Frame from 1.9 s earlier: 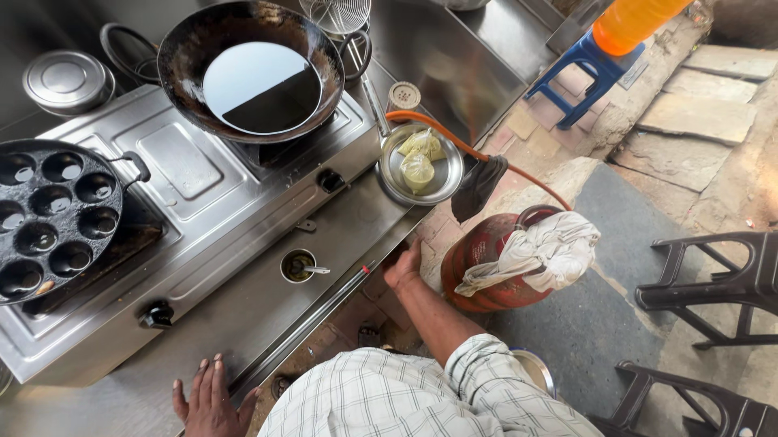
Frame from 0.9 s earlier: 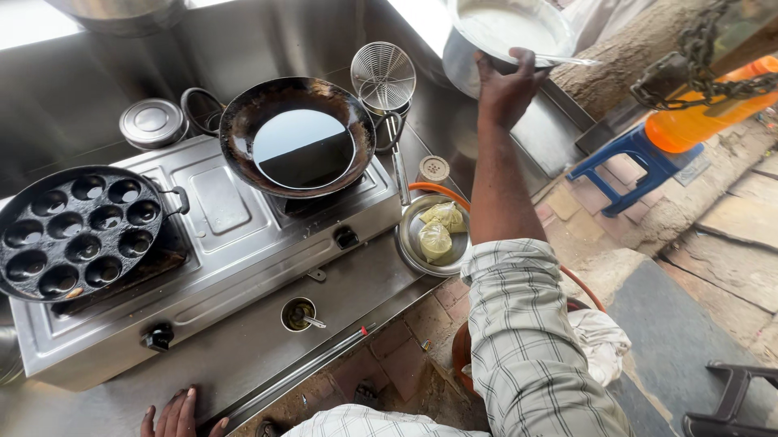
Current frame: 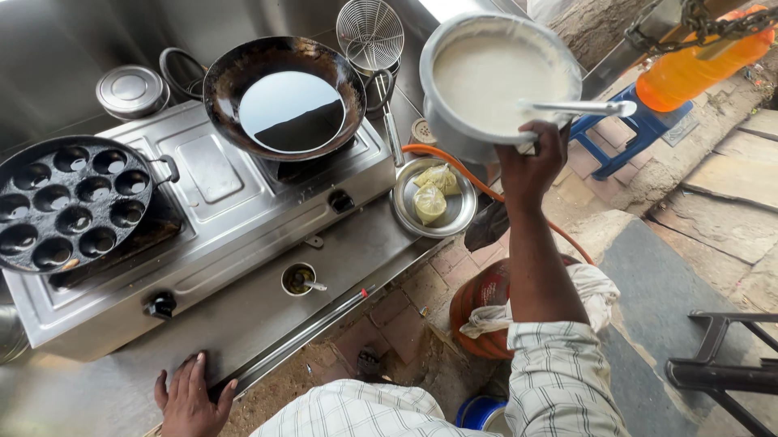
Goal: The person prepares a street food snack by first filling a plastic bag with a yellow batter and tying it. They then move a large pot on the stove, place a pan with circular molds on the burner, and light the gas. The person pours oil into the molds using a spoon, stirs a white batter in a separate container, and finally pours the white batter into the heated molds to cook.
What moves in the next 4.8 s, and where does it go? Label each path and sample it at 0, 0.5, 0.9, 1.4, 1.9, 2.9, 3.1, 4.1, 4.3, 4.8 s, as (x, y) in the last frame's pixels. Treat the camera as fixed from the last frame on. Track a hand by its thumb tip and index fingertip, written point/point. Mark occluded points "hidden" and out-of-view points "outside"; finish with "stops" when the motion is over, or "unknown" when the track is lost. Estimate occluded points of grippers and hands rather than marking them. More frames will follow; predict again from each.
aluminium pot of white batter: (498, 85) (324, 312) (164, 413) (104, 428) (128, 406) stops
long steel ladle: (571, 107) (571, 107) (571, 107) (571, 107) (265, 303) (207, 292) (210, 340) (245, 274) (285, 275) (243, 312)
left hand: (233, 384)/(199, 356) (236, 391)/(239, 344) outside/(167, 417) outside/(131, 432) outside/(125, 427) outside/(118, 419) outside/(115, 418) outside/(122, 423) outside/(119, 419) outside/(120, 416)
right hand: (494, 133)/(523, 132) (420, 313)/(436, 308) (273, 397)/(274, 373) (239, 399)/(214, 364) (220, 357)/(216, 331) (183, 349)/(167, 349) (177, 392)/(158, 392) (214, 318)/(218, 310) (234, 324)/(240, 315) (246, 349)/(242, 342)

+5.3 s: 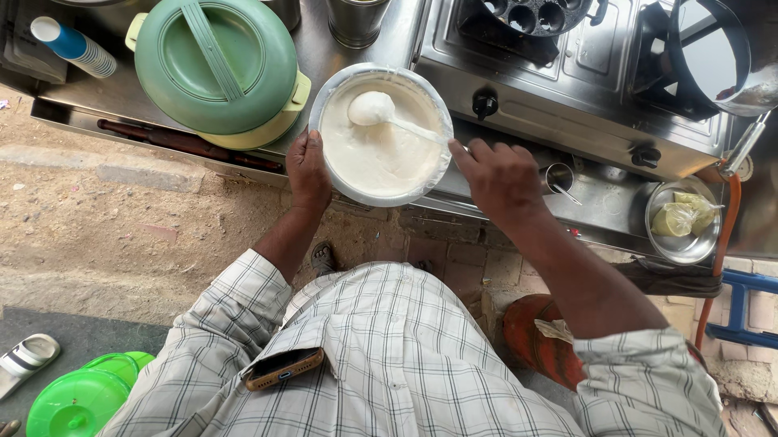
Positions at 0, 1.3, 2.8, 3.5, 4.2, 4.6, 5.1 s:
long steel ladle: (412, 127) (428, 174) (411, 151) (393, 149) (418, 122) (451, 171) (420, 140)
right hand: (473, 159)/(456, 143) (453, 174)/(444, 174) (466, 185)/(455, 171) (442, 167)/(422, 155) (452, 145)/(441, 125) (475, 167)/(465, 167) (481, 187)/(473, 165)

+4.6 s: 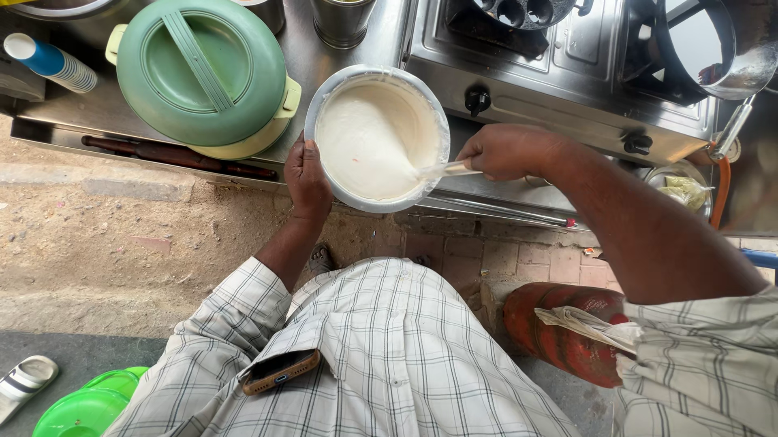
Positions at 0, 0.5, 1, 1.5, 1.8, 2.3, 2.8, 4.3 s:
long steel ladle: (445, 169) (413, 140) (416, 132) (413, 174) (413, 137) (438, 169) (413, 139) (391, 127)
right hand: (469, 165)/(459, 165) (476, 185)/(468, 164) (477, 171)/(457, 152) (445, 179)/(431, 175) (474, 182)/(463, 162) (460, 173)/(453, 171) (456, 172)/(445, 150) (436, 153)/(420, 138)

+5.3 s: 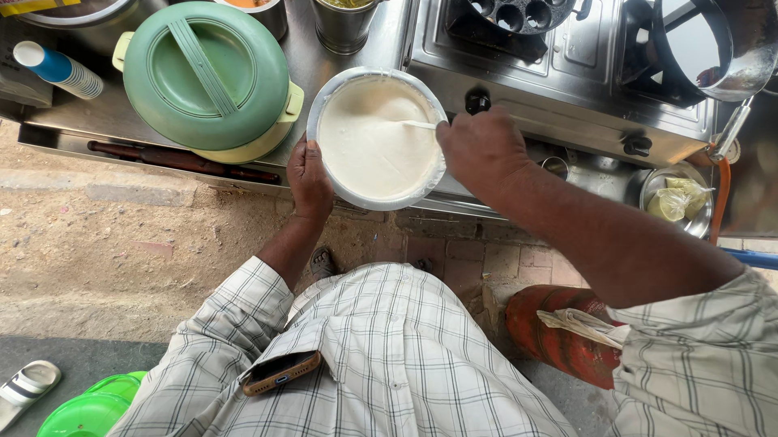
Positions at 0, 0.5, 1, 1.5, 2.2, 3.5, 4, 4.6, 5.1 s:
long steel ladle: (419, 124) (422, 176) (423, 131) (388, 167) (426, 122) (422, 154) (432, 161) (419, 143) (445, 156)
left hand: (310, 142)/(321, 128) (312, 142)/(322, 127) (309, 141)/(320, 127) (309, 138)/(324, 130) (312, 137)/(325, 129) (311, 134)/(330, 141) (315, 139)/(330, 145) (302, 138)/(293, 164) unknown
right hand: (461, 143)/(461, 136) (451, 176)/(439, 174) (494, 182)/(477, 163) (452, 184)/(428, 174) (480, 149)/(473, 139) (491, 186)/(482, 174) (463, 170)/(451, 165) (469, 161)/(459, 146) (363, 224)/(362, 203)

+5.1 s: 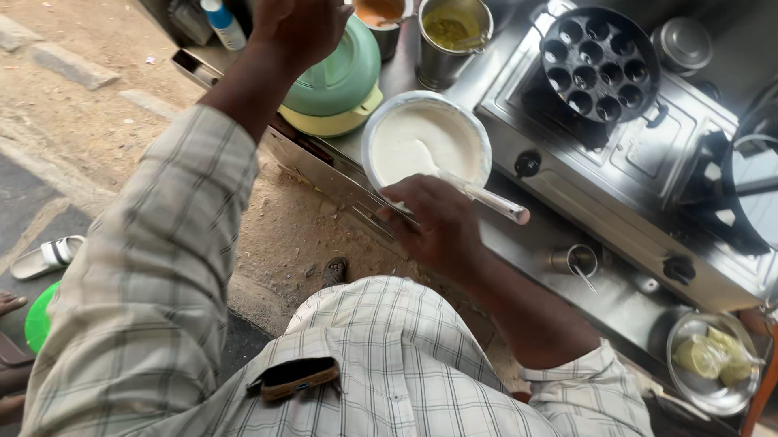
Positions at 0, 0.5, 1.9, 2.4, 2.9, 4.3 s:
right hand: (380, 213)/(387, 193) (204, 226)/(180, 188) (214, 286)/(208, 178) (240, 271)/(258, 203) (455, 204)/(471, 170) (500, 216)/(503, 214)

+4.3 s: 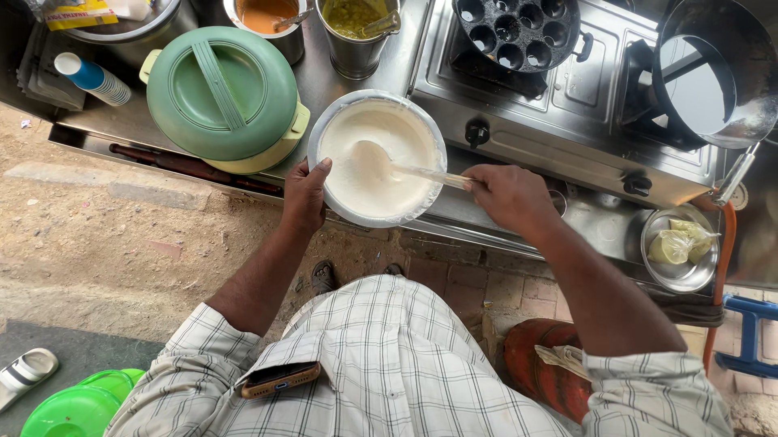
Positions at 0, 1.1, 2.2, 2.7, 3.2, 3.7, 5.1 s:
aluminium pot of white batter: (377, 158) (381, 158) (370, 171) (371, 172) (400, 150) (436, 82) (351, 162)
long steel ladle: (422, 174) (418, 175) (411, 167) (405, 174) (451, 151) (510, 75) (530, 40)
left hand: (327, 160)/(333, 158) (335, 178)/(338, 166) (323, 181)/(315, 176) (323, 190)/(321, 176) (333, 170)/(327, 151) (358, 108)/(344, 88) (286, 190)/(279, 171)
right hand: (466, 186)/(467, 182) (445, 188)/(446, 179) (455, 188)/(452, 176) (452, 192)/(439, 181) (508, 180)/(495, 163) (575, 118)/(560, 106) (578, 84)/(572, 71)

